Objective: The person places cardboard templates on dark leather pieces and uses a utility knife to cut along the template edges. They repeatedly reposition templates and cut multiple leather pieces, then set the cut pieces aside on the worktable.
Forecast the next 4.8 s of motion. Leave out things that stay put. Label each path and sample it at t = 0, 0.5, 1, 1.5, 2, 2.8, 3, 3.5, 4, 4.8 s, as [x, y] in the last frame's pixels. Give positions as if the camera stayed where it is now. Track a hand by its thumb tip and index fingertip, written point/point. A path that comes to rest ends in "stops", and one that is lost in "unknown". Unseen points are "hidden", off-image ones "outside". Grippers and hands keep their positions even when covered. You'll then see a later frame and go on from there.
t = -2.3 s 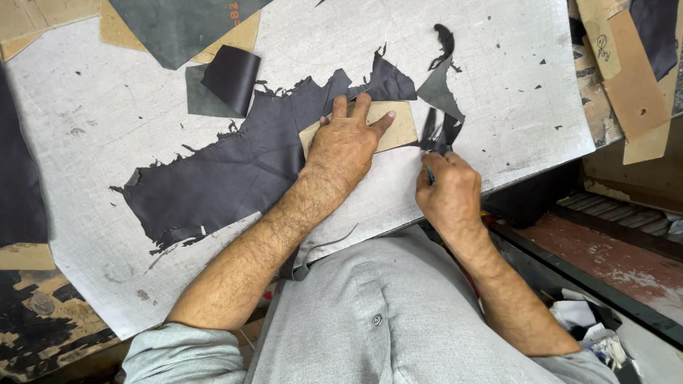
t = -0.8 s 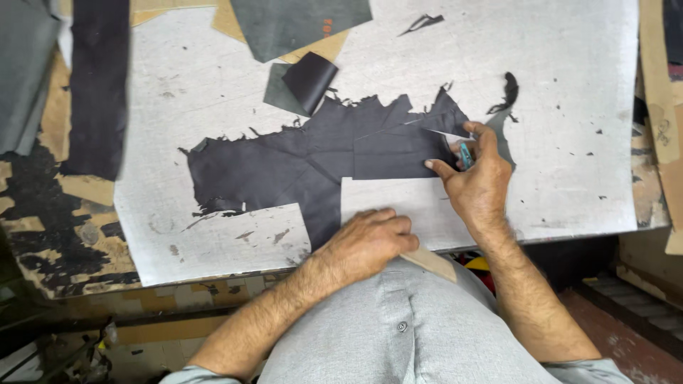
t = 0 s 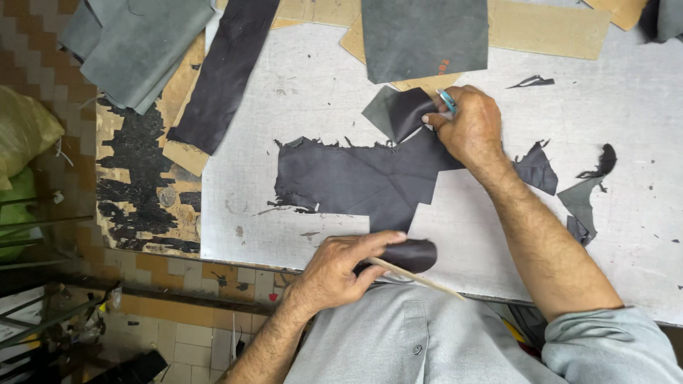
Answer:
small tan cardboard template with hole: [411, 277] [394, 218] [580, 85] [599, 61] stops
teal utility knife: [447, 101] [437, 220] [623, 143] [570, 249] [538, 266] [445, 164] [537, 224] [583, 187] [589, 175] [589, 175]
long ragged dark leather piece: [352, 181] [352, 181] [352, 181] [352, 181] [357, 183] [360, 184] [421, 213] [472, 191] [441, 181] [471, 169]
small cut dark leather panel: [400, 111] [381, 199] [543, 132] [554, 100] stops
small cut dark leather panel: [408, 254] [376, 198] [549, 133] [565, 100] stops
grey-green and black leather scraps: [582, 203] [582, 203] [582, 203] [564, 235] [515, 255] hidden hidden hidden hidden hidden
left hand: [388, 273]/[394, 238] [383, 217]/[382, 194] [461, 140]/[460, 115] [502, 187]/[504, 180] [327, 185]/[317, 169] [304, 177]/[293, 174] [349, 211]/[336, 207] [391, 201]/[398, 180] [377, 195]/[383, 163] [371, 182]/[376, 164]
right hand: [419, 118]/[439, 93] [402, 233]/[404, 210] [597, 110]/[614, 98] [545, 236]/[549, 221] [529, 277]/[526, 272] [429, 167]/[441, 160] [515, 208]/[523, 205] [578, 170]/[594, 153] [447, 223]/[490, 161] [386, 225]/[395, 149]

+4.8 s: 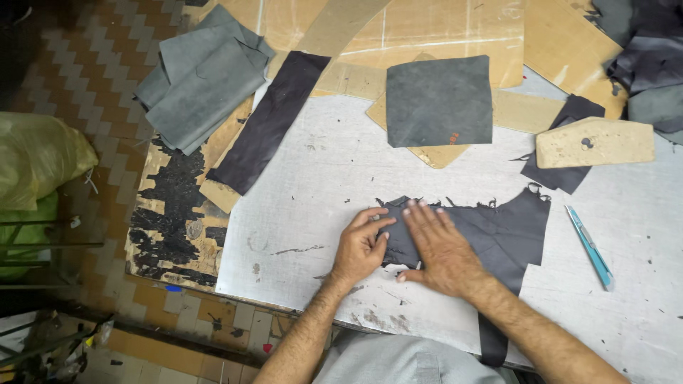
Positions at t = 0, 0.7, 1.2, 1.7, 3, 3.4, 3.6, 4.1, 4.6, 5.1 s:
small tan cardboard template with hole: [592, 143] [592, 143] [592, 143] [626, 183] [494, 249] stops
long ragged dark leather piece: [480, 233] [458, 235] stops
left hand: [386, 236]/[392, 220] [396, 235]/[396, 227] [395, 238]/[396, 228] [396, 242]/[396, 230] [455, 284]/[451, 254] [447, 282]/[443, 243] [444, 282]/[415, 238] [447, 284]/[433, 246] [445, 283]/[439, 256] [446, 283]/[440, 261]
right hand: [397, 279]/[410, 208] [439, 160]/[480, 110] [494, 146]/[530, 107] [619, 169]/[644, 157] [541, 252]/[543, 249] [538, 254]/[539, 251] [542, 251]/[540, 250] [540, 252]/[538, 251] [542, 253]/[566, 235] [543, 249]/[538, 252]

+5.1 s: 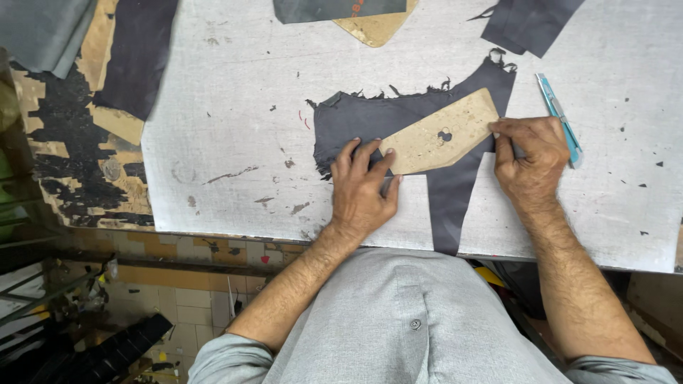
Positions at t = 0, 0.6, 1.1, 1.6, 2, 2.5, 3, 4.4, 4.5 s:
small tan cardboard template with hole: [441, 134] [443, 132] [429, 142] [474, 120] [445, 132] [443, 131] [447, 134] stops
teal utility knife: [558, 115] [555, 91] [510, 97] [463, 102] [519, 73] [455, 128] [395, 181] [554, 148] [552, 138]
left hand: [396, 181]/[388, 157] [456, 237]/[444, 158] [452, 247]/[449, 164] [455, 251]/[448, 168] [442, 213]/[451, 156] [427, 176]/[459, 147] [400, 144]/[466, 110] [416, 133]/[464, 114] [425, 126]/[464, 113]
right hand: [502, 125]/[496, 130] [560, 110]/[578, 92] [460, 127]/[440, 127] [416, 144]/[401, 134] [543, 75]/[530, 72] [509, 124]/[505, 113] [390, 189]/[389, 164] [490, 166]/[468, 159] [489, 163]/[467, 160]

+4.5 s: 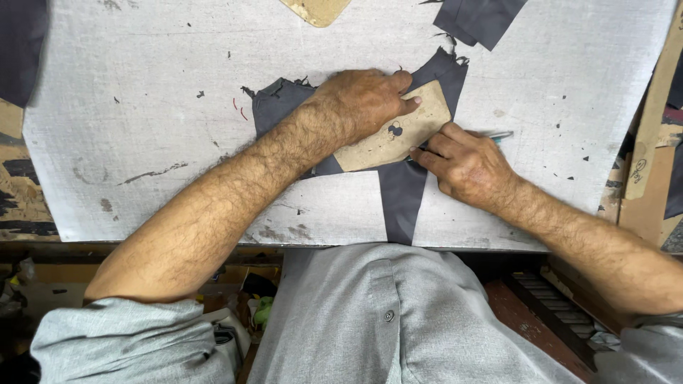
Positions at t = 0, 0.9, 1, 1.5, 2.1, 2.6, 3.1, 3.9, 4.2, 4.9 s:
small tan cardboard template with hole: [395, 130] [374, 145] [367, 148] [373, 142] [381, 153] outside outside stops
teal utility knife: [495, 135] [434, 84] [409, 93] [423, 97] outside [615, 80] [421, 142] [499, 97] [428, 75] [416, 256]
long ragged dark leather piece: [283, 107] [283, 107] [283, 107] [283, 107] [283, 107] [305, 125] [301, 131] [307, 129] [302, 136] [390, 259]
small cut dark leather panel: hidden [413, 96] [408, 106] [410, 107] outside [463, 26] stops
tapered dark leather strip: hidden [403, 197] [403, 197] [403, 197] [403, 197] [403, 197] [386, 187] [420, 96] [395, 115] [418, 286]
left hand: [374, 117]/[414, 104] [346, 179]/[353, 123] [342, 183]/[345, 132] [353, 187]/[348, 124] [365, 158]/[360, 136] [267, 117]/[244, 81] [282, 123]/[265, 89] [279, 123]/[265, 89] [275, 119]/[271, 103] [310, 156]/[310, 143]
right hand: [437, 157]/[416, 153] [412, 116]/[423, 71] [396, 126]/[403, 83] [416, 108]/[426, 90] outside [529, 74]/[553, 58] [401, 145]/[405, 136] [457, 103]/[471, 80] [404, 87]/[411, 70] [417, 274]/[405, 261]

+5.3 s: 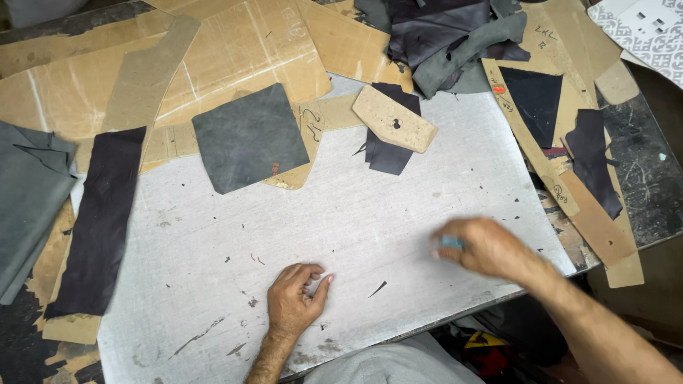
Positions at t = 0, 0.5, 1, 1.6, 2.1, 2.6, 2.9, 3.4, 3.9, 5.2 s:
teal utility knife: [451, 242] outside [519, 54] [583, 168] [415, 237] [479, 237] [460, 195] [434, 225] [410, 222] [430, 191]
irregular dark leather piece with grey-backed tail: [438, 30] [444, 12] [446, 73] [452, 241] [326, 269] [336, 320] [346, 293] [307, 272] [314, 272] [343, 257]
left hand: [328, 278]/[321, 272] [328, 274]/[319, 271] [328, 275]/[319, 267] [389, 271]/[389, 259] [273, 285]/[272, 283] [213, 292]/[210, 311] [199, 297]/[198, 314] [193, 318]/[198, 305] [268, 267]/[249, 260] [293, 265]/[281, 271]
right hand: [437, 255]/[432, 242] [464, 0]/outside unknown

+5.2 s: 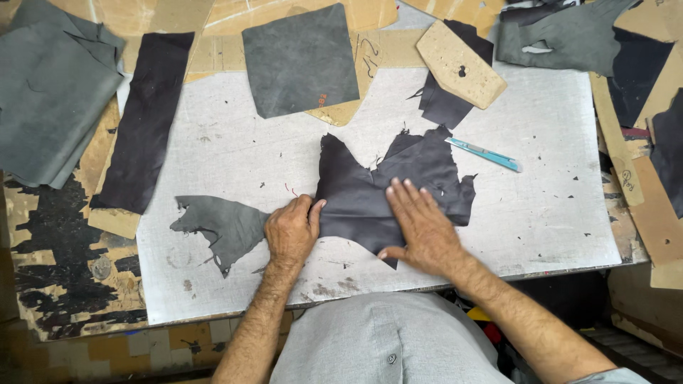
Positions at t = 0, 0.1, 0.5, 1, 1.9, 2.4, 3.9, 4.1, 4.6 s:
irregular dark leather piece with grey-backed tail: [384, 197] [383, 198] [381, 193] [381, 194] [360, 201] [410, 202] [412, 205] [422, 195] [418, 206]
left hand: [323, 202]/[311, 206] [322, 203]/[309, 207] [302, 220]/[290, 208] [227, 238]/[196, 203] [176, 233]/[191, 227] [245, 243]/[257, 244] [230, 235]/[227, 230] [241, 239]/[235, 231] [254, 230]/[245, 210]
right hand: [379, 253]/[392, 185] [390, 237]/[411, 171] [357, 270]/[368, 192] [323, 251]/[322, 177] [370, 187]/[380, 178] [433, 178]/[440, 172] [305, 276]/[294, 213] [365, 230]/[372, 184] [466, 182]/[466, 180]

